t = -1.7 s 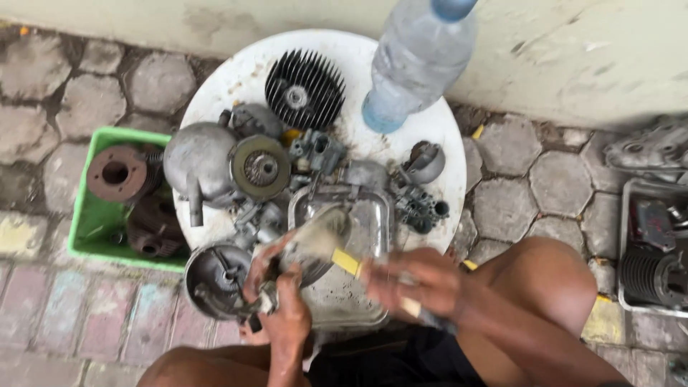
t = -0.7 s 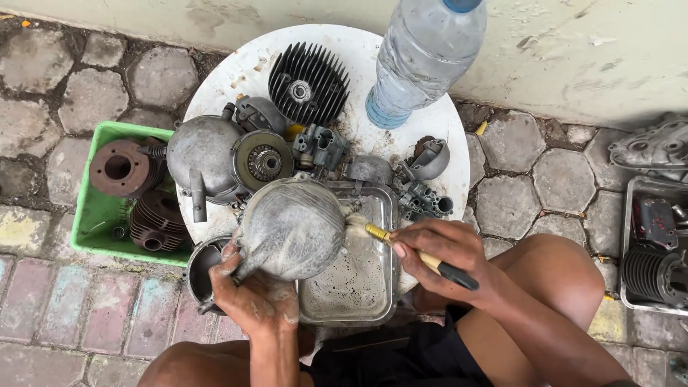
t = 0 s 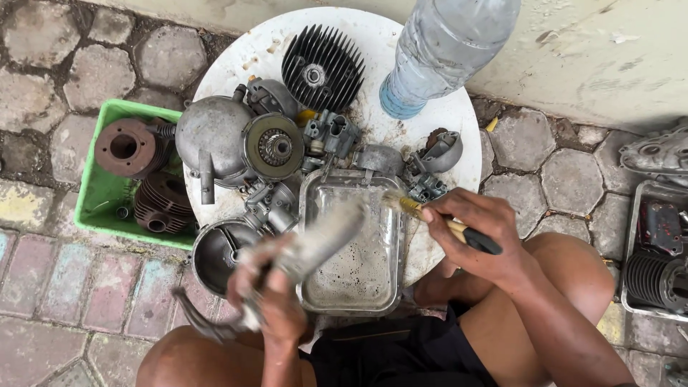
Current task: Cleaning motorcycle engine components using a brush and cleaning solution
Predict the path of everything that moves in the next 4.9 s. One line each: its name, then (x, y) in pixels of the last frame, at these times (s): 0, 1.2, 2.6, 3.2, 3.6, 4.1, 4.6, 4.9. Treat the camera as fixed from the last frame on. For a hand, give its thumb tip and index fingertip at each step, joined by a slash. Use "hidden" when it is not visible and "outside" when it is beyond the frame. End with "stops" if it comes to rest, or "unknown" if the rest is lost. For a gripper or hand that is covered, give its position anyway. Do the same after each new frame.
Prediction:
round metal engine cover with lever: (317, 243) (329, 290) (314, 260) (314, 253) (314, 255) (328, 243) (342, 241) (338, 232)
paintbrush with black-tipped wooden handle: (443, 221) (423, 241) (401, 239) (369, 228) (366, 261) (401, 247) (387, 240) (392, 242)
left hand: (282, 265)/(284, 248) (221, 238)/(245, 254) (264, 216)/(295, 236) (250, 241)/(285, 266) (233, 272)/(271, 286) (224, 275)/(266, 263) (222, 250)/(265, 250) (203, 233)/(246, 252)
right hand: (423, 216)/(426, 215) (406, 235)/(400, 240) (385, 245)/(381, 238) (379, 244)/(365, 238) (374, 274)/(356, 267) (391, 260)/(382, 251) (386, 250)/(376, 245) (386, 254)/(380, 250)

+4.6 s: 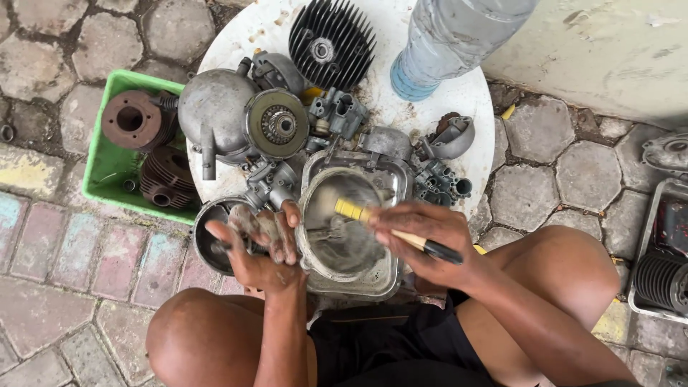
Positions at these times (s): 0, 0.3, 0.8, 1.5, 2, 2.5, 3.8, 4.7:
round metal engine cover with lever: (343, 225) (340, 215) (339, 211) (331, 215) (336, 215) (333, 211) (320, 204) (319, 205)
paintbrush with black-tipped wooden handle: (390, 227) (395, 229) (384, 210) (371, 221) (382, 252) (407, 197) (378, 218) (370, 226)
left hand: (221, 228)/(264, 230) (202, 209)/(245, 231) (203, 205)/(245, 226) (200, 207)/(236, 229) (196, 208)/(236, 231) (214, 221)/(264, 237) (223, 250)/(269, 253) (184, 228)/(236, 241)
right hand: (388, 236)/(378, 231) (387, 241)/(381, 236) (378, 220)/(365, 213) (367, 235)/(357, 226) (375, 272)/(360, 267) (400, 211)/(391, 206) (366, 230)/(353, 224) (364, 231)/(352, 227)

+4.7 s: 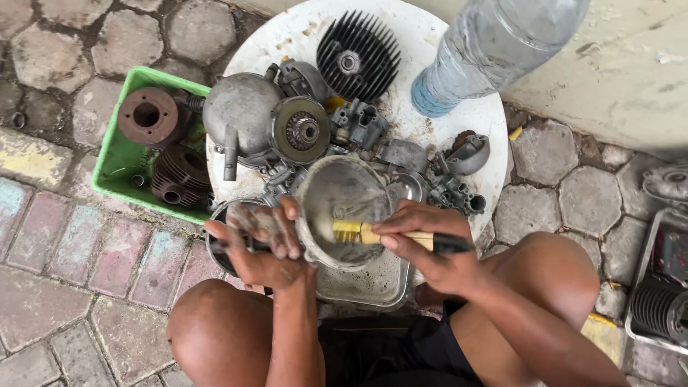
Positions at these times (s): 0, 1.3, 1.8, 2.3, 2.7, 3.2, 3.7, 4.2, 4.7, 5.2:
round metal engine cover with lever: (344, 212) (371, 228) (367, 220) (343, 209) (342, 208) (346, 212) (350, 211) (350, 215) (344, 210) (345, 209)
paintbrush with black-tipped wooden handle: (392, 235) (414, 247) (419, 274) (443, 249) (458, 223) (440, 250) (421, 230) (423, 215) (410, 245) (392, 240)
left hand: (212, 225)/(262, 241) (235, 202)/(281, 229) (235, 203)/(278, 230) (221, 220)/(268, 235) (220, 219)/(267, 238) (234, 224)/(282, 238) (249, 226)/(291, 240) (275, 243)/(304, 239) (303, 244)/(322, 248) (301, 235)/(320, 242)
right hand: (385, 241)/(375, 235) (419, 268)/(410, 264) (420, 291)/(410, 287) (431, 260)/(421, 256) (448, 232)/(437, 227) (421, 259)/(411, 256) (408, 240)/(395, 233) (409, 225)/(400, 218) (395, 258)/(389, 252) (385, 254)/(381, 249)

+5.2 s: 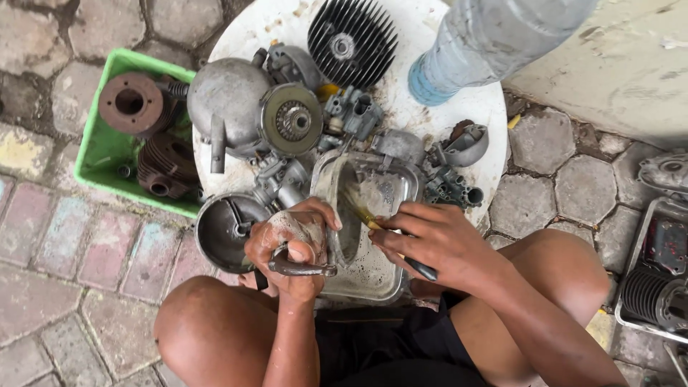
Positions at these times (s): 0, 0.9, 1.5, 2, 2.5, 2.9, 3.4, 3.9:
round metal engine cover with lever: (340, 211) (347, 195) (353, 192) (356, 194) (354, 195) (347, 207) (358, 210) (355, 204)
paintbrush with black-tipped wooden handle: (389, 239) (388, 234) (394, 211) (397, 229) (386, 215) (386, 231) (409, 231) (419, 204)
left hand: (293, 241)/(314, 245) (334, 218)/(336, 229) (350, 216)/(343, 231) (339, 221)/(337, 228) (325, 223)/(333, 222) (276, 211)/(312, 220) (250, 214)/(296, 217) (229, 215)/(285, 221)
right hand: (382, 254)/(378, 248) (380, 241)/(380, 239) (385, 217)/(381, 214) (385, 237)/(377, 236) (374, 220)/(369, 210) (372, 238)/(362, 237) (396, 237)/(387, 235) (412, 208)/(405, 207)

